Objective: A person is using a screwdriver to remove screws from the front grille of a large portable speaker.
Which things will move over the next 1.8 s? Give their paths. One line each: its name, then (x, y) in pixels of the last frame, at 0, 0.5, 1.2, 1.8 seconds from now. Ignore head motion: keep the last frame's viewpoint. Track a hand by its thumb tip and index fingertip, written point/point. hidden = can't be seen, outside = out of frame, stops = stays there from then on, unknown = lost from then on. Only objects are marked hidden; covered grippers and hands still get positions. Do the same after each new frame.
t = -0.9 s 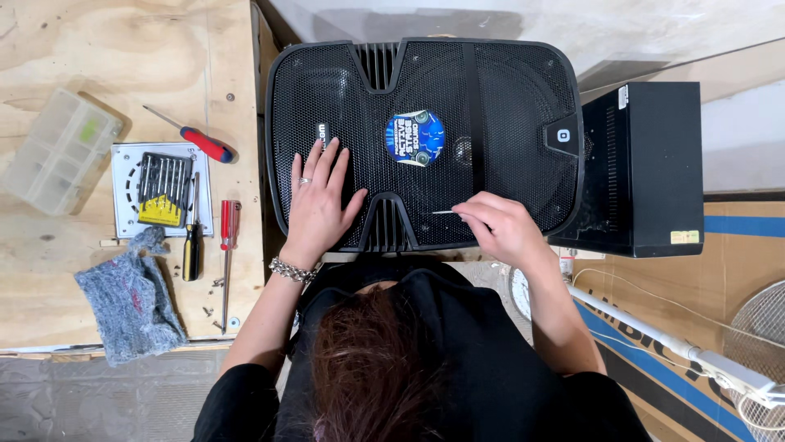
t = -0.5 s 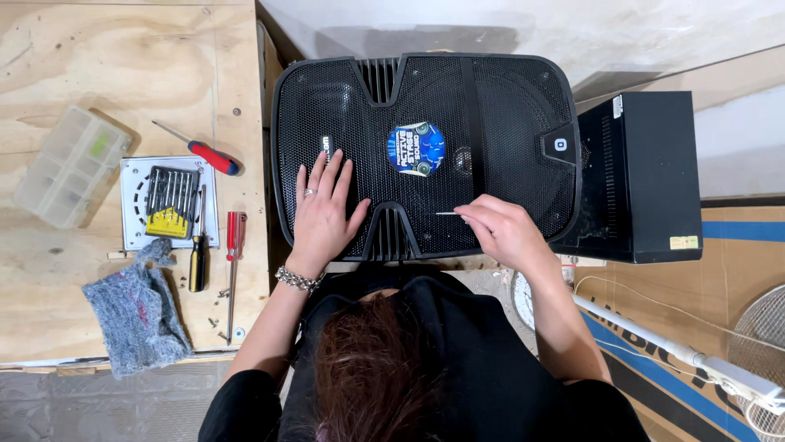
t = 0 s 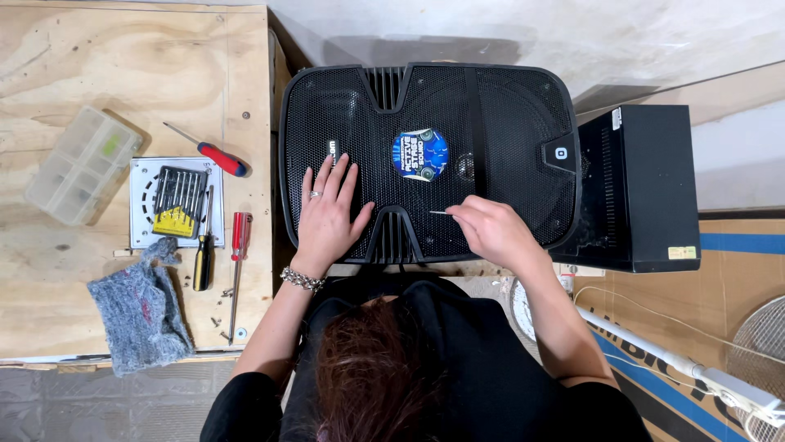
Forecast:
left hand: (373, 203)/(356, 165) (371, 210)/(356, 174) (354, 278)/(351, 216) (321, 251)/(346, 213)
right hand: (456, 215)/(448, 215) (444, 217)/(444, 218) (430, 213)/(436, 218) (440, 200)/(443, 204)

